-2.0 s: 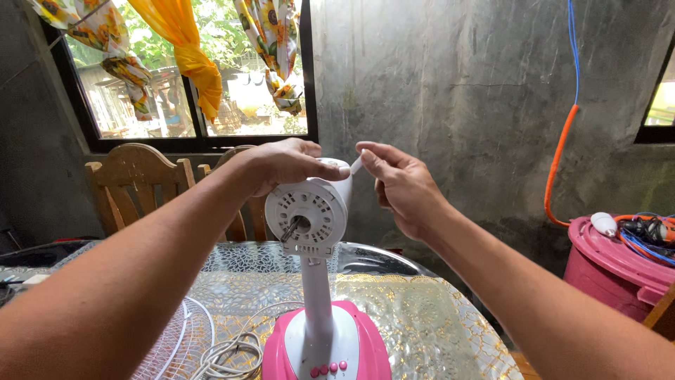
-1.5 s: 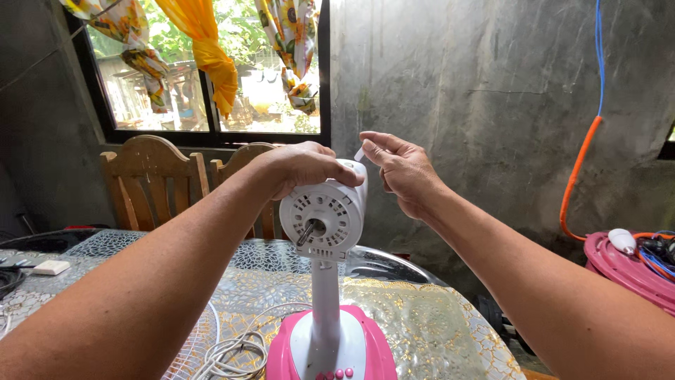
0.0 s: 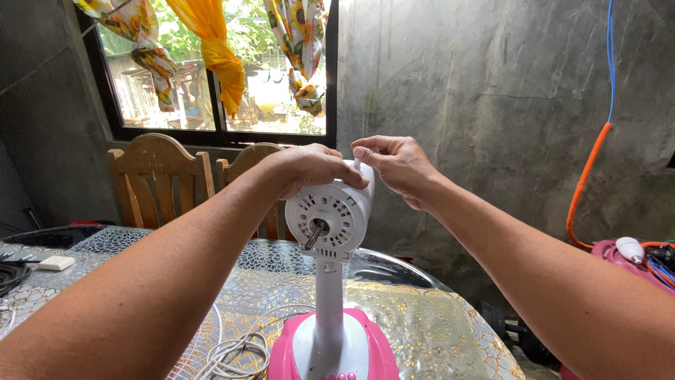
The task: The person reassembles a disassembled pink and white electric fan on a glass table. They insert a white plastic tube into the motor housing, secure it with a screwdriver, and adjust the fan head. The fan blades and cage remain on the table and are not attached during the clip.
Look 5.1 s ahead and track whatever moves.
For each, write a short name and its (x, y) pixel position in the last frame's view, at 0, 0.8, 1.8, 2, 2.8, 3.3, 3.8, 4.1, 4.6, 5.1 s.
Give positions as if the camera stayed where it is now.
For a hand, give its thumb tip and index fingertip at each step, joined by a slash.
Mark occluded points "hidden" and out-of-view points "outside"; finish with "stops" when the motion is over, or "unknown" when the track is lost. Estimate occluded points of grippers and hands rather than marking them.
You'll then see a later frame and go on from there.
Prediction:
left hand: (362, 186)/(349, 178) (363, 186)/(353, 179) (361, 186)/(356, 180) (363, 186)/(355, 181) (365, 180)/(351, 179) (363, 131)/(359, 117) (365, 132)/(368, 122) (363, 122)/(363, 117) (368, 125)/(364, 117) (363, 154)/(357, 149)
right hand: (356, 149)/(350, 148) (351, 152)/(354, 153) (349, 153)/(354, 156) (351, 152)/(353, 154) (381, 136)/(371, 148) (380, 122)/(375, 123) (378, 110)/(366, 123) (378, 109)/(374, 119) (372, 120)/(372, 117) (373, 127)/(371, 124)

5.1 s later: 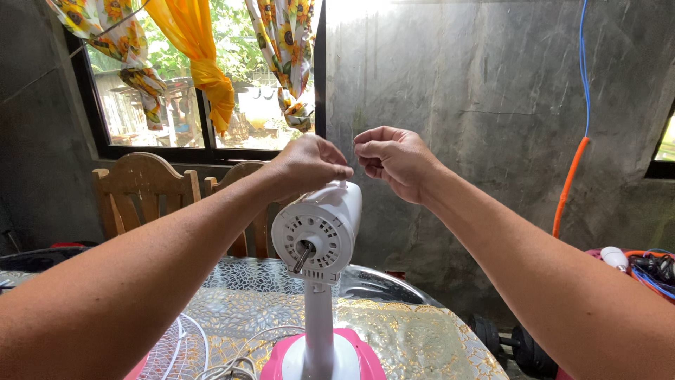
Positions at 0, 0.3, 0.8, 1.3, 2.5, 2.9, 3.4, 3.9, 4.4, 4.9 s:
small white plastic tube knob: (343, 183) (342, 179) (342, 179) (340, 179) (342, 180) (342, 178) (341, 179) (342, 183) (342, 169) (349, 141)
tiny metal screw: (354, 148) (351, 162) (341, 168) (339, 168) (340, 167) (342, 164) hidden hidden hidden hidden
left hand: (349, 173)/(343, 167) (344, 180)/(343, 171) (344, 182)/(340, 162) (344, 182)/(339, 162) (343, 183)/(338, 162) (343, 183)/(338, 160) (341, 178)/(339, 157) (335, 182)/(338, 159) (334, 169)/(341, 167) (335, 129)/(348, 155)
right hand: (358, 146)/(356, 143) (352, 161)/(350, 156) (341, 167)/(341, 164) (340, 167)/(339, 165) (336, 163)/(336, 160) (342, 162)/(340, 158) (342, 169)/(338, 166) (340, 183)/(338, 177) (346, 153)/(349, 155) (354, 125)/(357, 139)

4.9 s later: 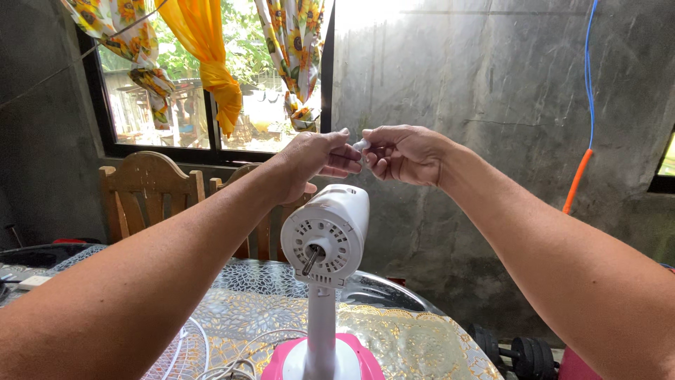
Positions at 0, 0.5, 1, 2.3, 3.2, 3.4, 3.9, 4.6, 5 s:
small white plastic tube knob: (361, 146) (360, 143) (355, 138) (367, 156) (384, 283) (375, 329) outside outside outside
left hand: (348, 133)/(359, 159) (359, 133)/(360, 157) (356, 148)/(355, 139) (375, 156)/(378, 164) (388, 292)/(393, 264) (377, 344)/(379, 311) outside outside outside
right hand: (366, 130)/(369, 143) (361, 127)/(358, 144) (357, 134)/(354, 126) (383, 152)/(374, 151) (386, 312)/(374, 303) (380, 358)/(369, 346) outside outside outside/(365, 355)

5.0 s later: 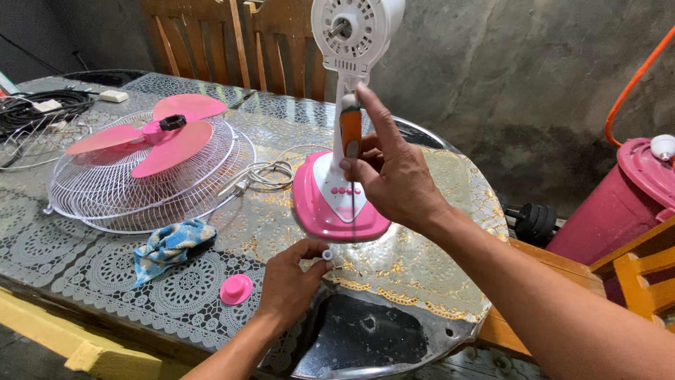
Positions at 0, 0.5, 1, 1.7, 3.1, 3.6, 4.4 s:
small white plastic tube knob: (327, 256) (327, 256) (330, 245) (355, 174) outside outside outside
orange and black screwdriver: (352, 158) (337, 180) (342, 183) (384, 67) outside outside outside
left hand: (330, 264)/(325, 252) (330, 261)/(326, 252) (333, 251)/(331, 240) (357, 180)/(355, 171) outside outside outside
right hand: (351, 164)/(364, 92) (336, 167)/(365, 80) (337, 184)/(361, 104) (372, 72)/outside outside outside outside

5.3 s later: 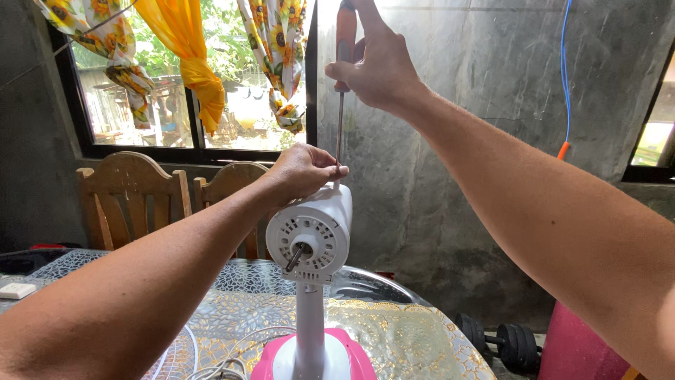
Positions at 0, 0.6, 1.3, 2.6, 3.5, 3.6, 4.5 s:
left hand: (346, 173)/(341, 172) (341, 163)/(339, 166) (343, 156)/(343, 155) (342, 158)/(342, 159) (343, 164)/(343, 161) stops
right hand: (331, 66)/outside (338, 57)/(344, 1) (341, 61)/outside (334, 108)/(336, 91) (331, 117)/(337, 108) (329, 115)/(334, 106) (330, 78)/(338, 83)

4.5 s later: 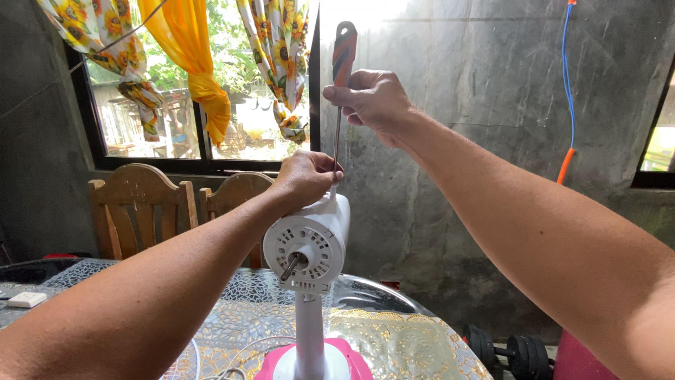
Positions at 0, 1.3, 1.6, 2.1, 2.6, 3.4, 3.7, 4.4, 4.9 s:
left hand: (339, 175)/(340, 173) (340, 175)/(340, 174) (338, 174)/(338, 174) (342, 167)/(339, 166) (339, 166)/(340, 166) (346, 74)/(328, 70) (337, 75)/(321, 72) (354, 68)/(347, 65) (355, 68)/(346, 63)
right hand: (326, 93)/(334, 96) (320, 102)/(324, 101) (323, 98)/(323, 96) (318, 101)/(329, 92) (328, 91)/(330, 85) (330, 93)/(326, 98) (326, 150)/(320, 147) (330, 156)/(331, 154) (331, 153)/(332, 155)

